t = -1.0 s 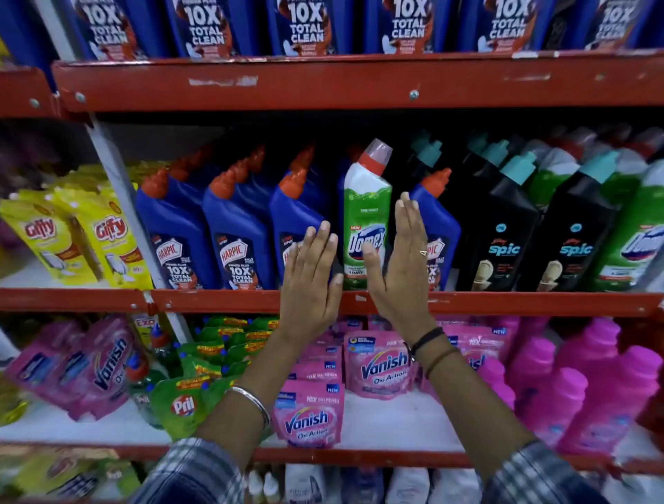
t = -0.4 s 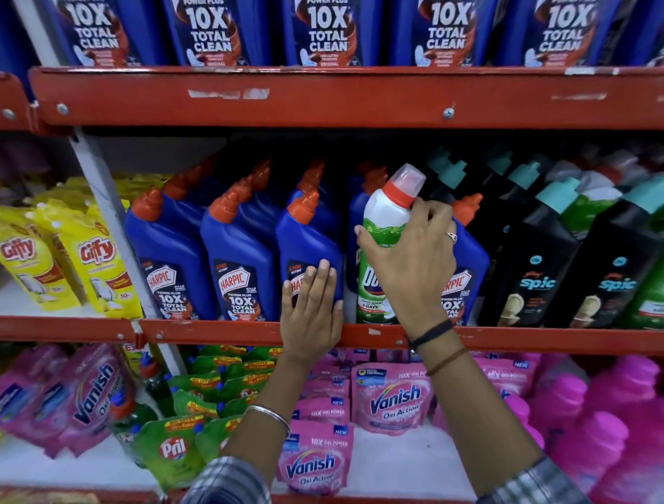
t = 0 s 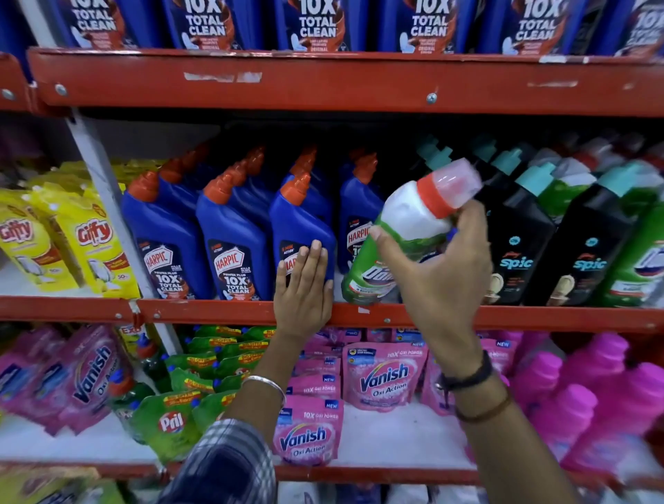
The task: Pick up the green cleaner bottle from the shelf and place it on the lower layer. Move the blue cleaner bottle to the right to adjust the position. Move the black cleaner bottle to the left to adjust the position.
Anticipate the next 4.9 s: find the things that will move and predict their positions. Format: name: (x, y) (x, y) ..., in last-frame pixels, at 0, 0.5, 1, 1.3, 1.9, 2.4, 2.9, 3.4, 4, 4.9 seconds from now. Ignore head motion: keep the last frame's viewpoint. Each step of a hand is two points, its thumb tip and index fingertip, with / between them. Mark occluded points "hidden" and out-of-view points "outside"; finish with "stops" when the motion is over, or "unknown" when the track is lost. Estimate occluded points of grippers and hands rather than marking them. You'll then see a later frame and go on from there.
green Domex cleaner bottle: (405, 235) (416, 375) (396, 405) (395, 402) (395, 408) stops
blue Harpic cleaner bottle: (441, 245) (441, 245) (441, 245) (441, 245) (436, 242) (394, 234) (375, 244) stops
black Spic cleaner bottle: (587, 243) (587, 243) (587, 243) (587, 243) (587, 243) (587, 243) (587, 243) (587, 243) (586, 240) (510, 228)
right hand: (375, 223)/(435, 199) (395, 364)/(437, 342) (379, 400)/(411, 377) (372, 394)/(414, 373) (395, 278)/(464, 264) (357, 265)/(423, 247) (340, 273)/(405, 256) (494, 277)/(527, 274) (543, 261)/(618, 251) (460, 252)/(536, 232)

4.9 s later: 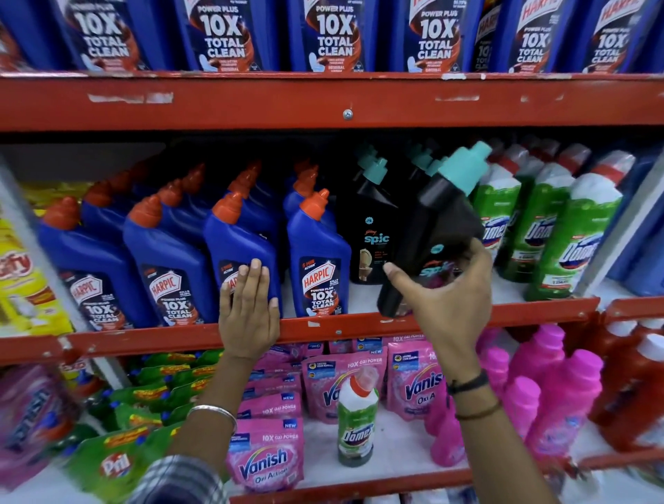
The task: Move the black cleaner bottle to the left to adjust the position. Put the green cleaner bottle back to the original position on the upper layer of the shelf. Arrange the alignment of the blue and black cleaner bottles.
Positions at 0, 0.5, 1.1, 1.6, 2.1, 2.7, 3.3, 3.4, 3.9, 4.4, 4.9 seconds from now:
green Domex cleaner bottle: (357, 419) (357, 419) (357, 419) (359, 412) (372, 411) (512, 284) (534, 223) (531, 225) (524, 232) (538, 229) (538, 229)
black Spic cleaner bottle: (436, 235) (385, 249) stops
left hand: (270, 294)/(259, 263) (271, 296)/(259, 264) (271, 297)/(261, 266) (270, 295)/(260, 265) (271, 295)/(261, 264) (270, 293)/(257, 263) (270, 295)/(259, 264) (270, 294)/(259, 264) (269, 294)/(258, 264) (272, 272)/(269, 251) (325, 208)/(302, 193)
right hand: (391, 262)/(462, 238) (351, 268)/(416, 244) (364, 289)/(414, 272) (330, 426)/(384, 401) (350, 424)/(379, 406) (483, 294)/(520, 288) (504, 228)/(560, 218) (500, 234)/(551, 224) (492, 242)/(546, 228) (492, 229)/(522, 218) (381, 182)/(390, 169)

